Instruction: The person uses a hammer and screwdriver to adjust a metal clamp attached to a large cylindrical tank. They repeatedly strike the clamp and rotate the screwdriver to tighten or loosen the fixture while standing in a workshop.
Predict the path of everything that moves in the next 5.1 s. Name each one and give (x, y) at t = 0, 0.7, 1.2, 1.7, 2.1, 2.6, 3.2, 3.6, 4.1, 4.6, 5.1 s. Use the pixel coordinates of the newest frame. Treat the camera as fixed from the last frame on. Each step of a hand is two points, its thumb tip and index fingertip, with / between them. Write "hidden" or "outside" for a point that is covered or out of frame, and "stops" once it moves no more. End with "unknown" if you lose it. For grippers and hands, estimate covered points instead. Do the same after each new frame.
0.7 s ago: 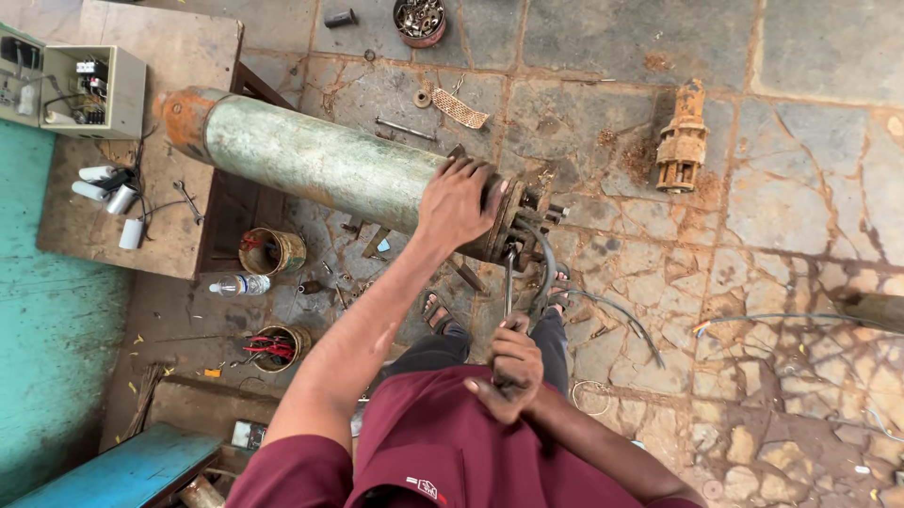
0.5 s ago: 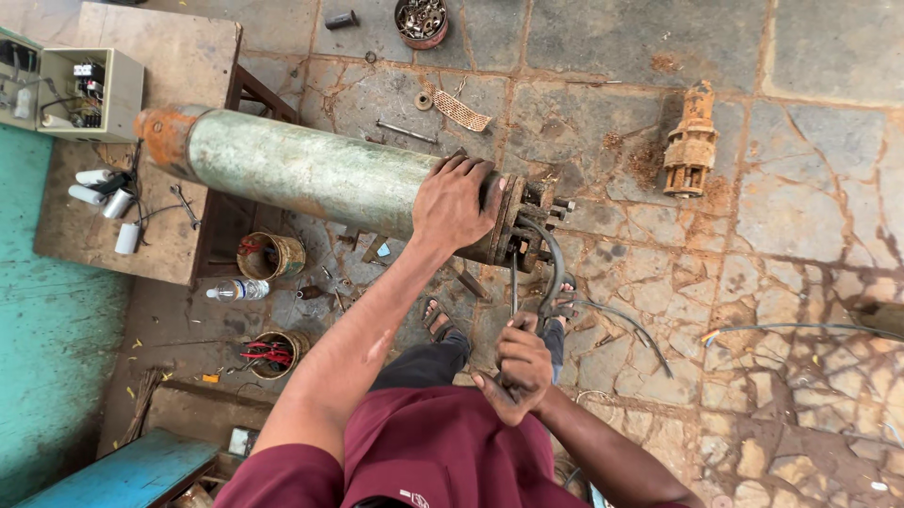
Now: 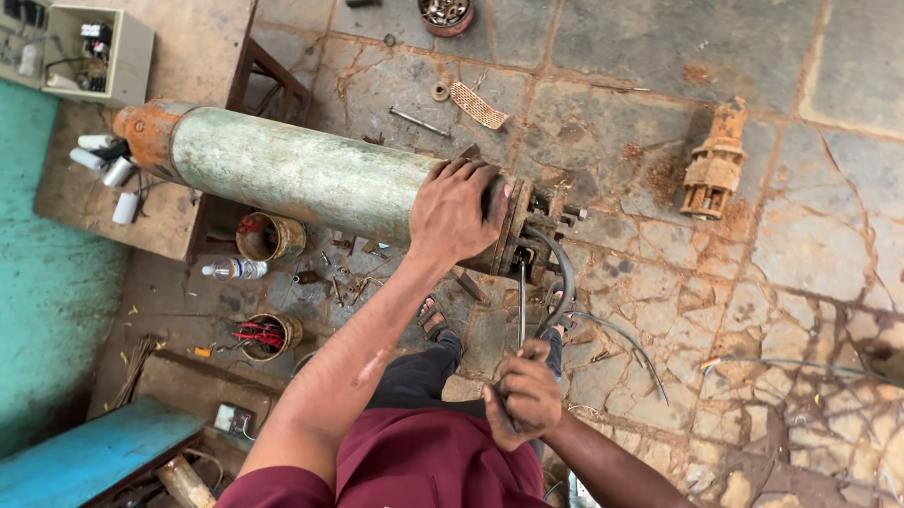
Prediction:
large pale green metal cylinder (pump motor): (325, 183) (325, 190) (300, 156) (326, 203) (333, 214) (339, 212) (331, 233) (334, 239) (342, 232) (347, 187) (328, 213)
large silver combination wrench: (521, 327) (523, 290) (538, 283) (551, 310) (533, 343) (537, 353) (530, 296) (526, 294) (535, 302) (537, 321) (547, 329)
left hand: (499, 189)/(491, 174) (491, 178)/(480, 154) (485, 161)/(478, 127) (514, 215)/(520, 181) (512, 292)/(512, 270) (481, 320)/(539, 272) (485, 301)/(525, 250) (492, 303)/(525, 248) (497, 287)/(533, 243) (516, 256)/(542, 237) (501, 289)/(543, 247)
right hand: (486, 395)/(509, 413) (511, 376)/(538, 382) (591, 362)/(563, 356) (575, 313)/(577, 339) (564, 401)/(557, 345) (535, 366)/(538, 351) (527, 293)/(519, 287) (525, 302)/(522, 292) (534, 315)/(538, 298) (539, 327)/(543, 324) (555, 342)/(551, 365)

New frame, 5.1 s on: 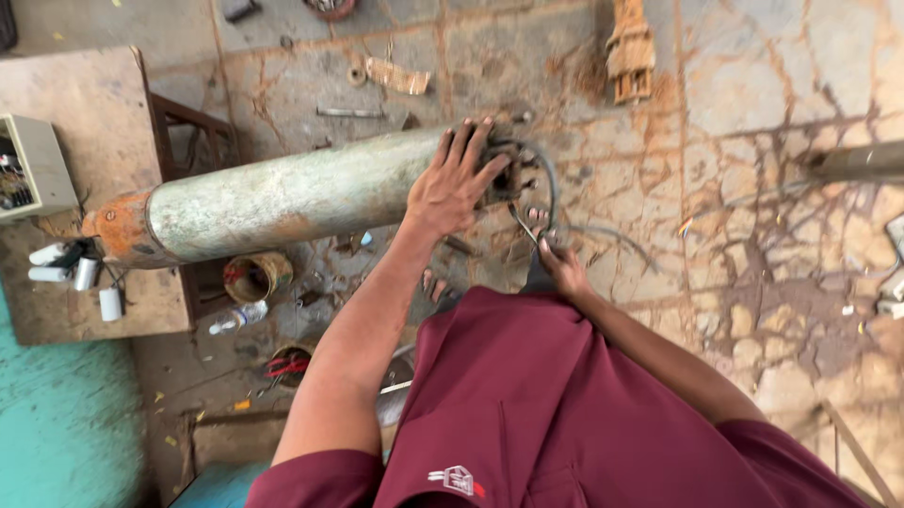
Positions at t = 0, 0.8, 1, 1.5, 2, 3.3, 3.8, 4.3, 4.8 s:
large pale green metal cylinder (pump motor): (299, 200) (311, 221) (308, 203) (363, 182) (362, 177) (346, 183) (337, 178) (344, 173) (351, 171)
large silver combination wrench: (534, 240) (408, 208) (405, 207) (412, 188) (412, 185) (405, 184) (405, 185) (402, 175) (407, 170)
left hand: (484, 208)/(506, 154) (432, 176)/(426, 171) (434, 188)/(425, 172) (441, 172)/(428, 164) (443, 170)/(430, 164) (435, 169)/(428, 167) (435, 170)/(426, 163) (434, 159)/(424, 153) (435, 150)/(424, 148)
right hand: (546, 246)/(550, 269) (520, 206)/(512, 218) (506, 216)/(502, 226) (514, 212)/(515, 223) (519, 210)/(508, 220) (507, 212)/(513, 220) (530, 214)/(527, 215) (516, 193)/(514, 207) (514, 217)/(510, 211)

